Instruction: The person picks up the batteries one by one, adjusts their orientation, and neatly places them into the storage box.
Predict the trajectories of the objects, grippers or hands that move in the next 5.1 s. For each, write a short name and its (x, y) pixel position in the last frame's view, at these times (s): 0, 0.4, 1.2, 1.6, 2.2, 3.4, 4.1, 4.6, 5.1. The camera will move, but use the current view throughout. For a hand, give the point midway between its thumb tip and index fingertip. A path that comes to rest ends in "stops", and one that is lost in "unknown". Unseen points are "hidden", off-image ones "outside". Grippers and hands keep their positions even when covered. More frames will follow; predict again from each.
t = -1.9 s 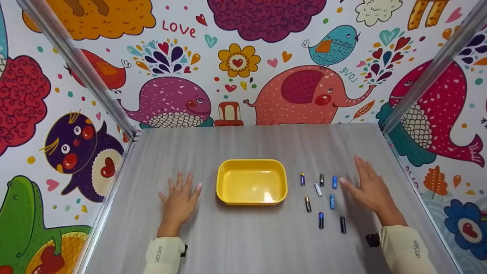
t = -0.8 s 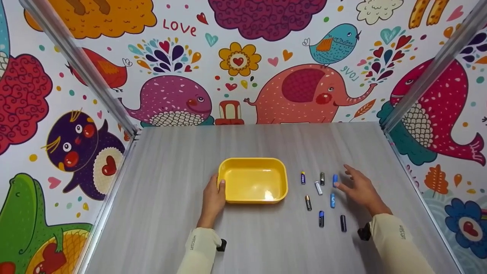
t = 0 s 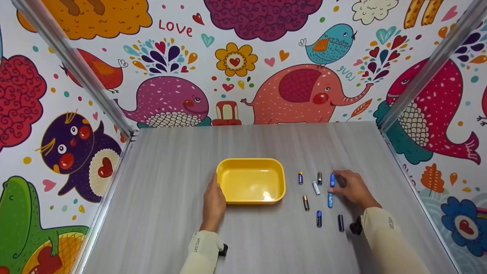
blue battery: (333, 180) (333, 180) (332, 180) (324, 176) (304, 169) (260, 169) (237, 173) (228, 177) (225, 181)
right hand: (330, 184) (330, 184) (329, 184) (321, 180) (301, 173) (258, 173) (234, 177) (225, 181) (223, 186)

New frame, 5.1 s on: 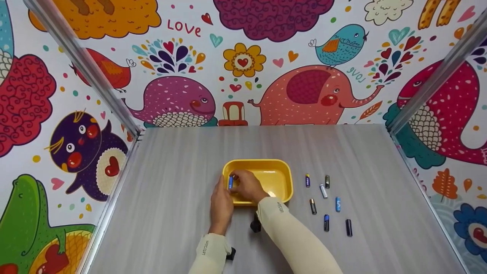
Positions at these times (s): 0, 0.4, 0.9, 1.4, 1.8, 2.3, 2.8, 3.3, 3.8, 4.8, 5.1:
right hand: (229, 187) (229, 189) (229, 189) (229, 189) (229, 185) (241, 169) (263, 160) (296, 158) (317, 165) (327, 183) (326, 183)

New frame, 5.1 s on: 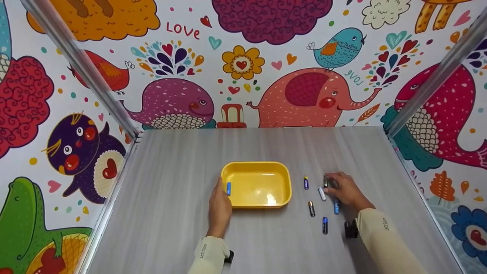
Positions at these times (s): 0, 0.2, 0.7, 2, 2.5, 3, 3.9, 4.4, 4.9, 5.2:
black and green battery: (326, 182) (325, 182) (327, 182) (317, 172) (301, 169) (280, 169) (255, 172) (248, 174) (242, 177) (238, 179)
right hand: (325, 185) (324, 186) (325, 186) (316, 177) (299, 173) (277, 172) (254, 176) (246, 178) (239, 181) (236, 183)

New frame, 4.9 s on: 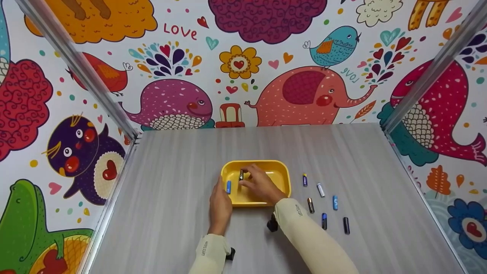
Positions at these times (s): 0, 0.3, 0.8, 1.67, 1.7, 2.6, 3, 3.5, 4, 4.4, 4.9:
black and green battery: (241, 175) (238, 178) (234, 180) (234, 181) (234, 181) (234, 183) (234, 184) (233, 186) stops
right hand: (239, 179) (235, 182) (232, 184) (232, 186) (232, 186) (232, 188) (232, 189) (232, 191) (234, 186) (243, 179) (273, 174)

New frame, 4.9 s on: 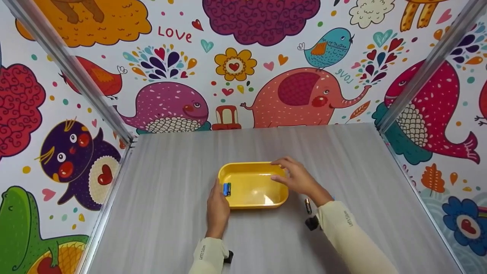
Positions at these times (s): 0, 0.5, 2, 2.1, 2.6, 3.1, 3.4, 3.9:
right hand: (270, 175) (296, 174) (314, 191) stops

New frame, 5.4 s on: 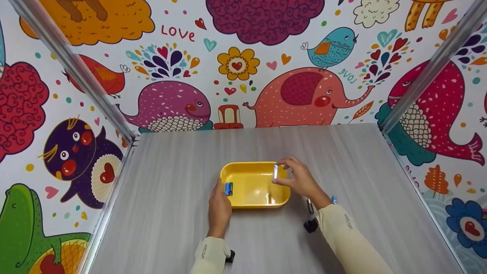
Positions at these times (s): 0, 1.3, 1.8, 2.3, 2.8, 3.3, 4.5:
white battery: (275, 172) (238, 180) (234, 183) (234, 185) stops
right hand: (274, 177) (236, 184) (232, 188) (232, 190) (232, 192) (233, 192) (252, 173)

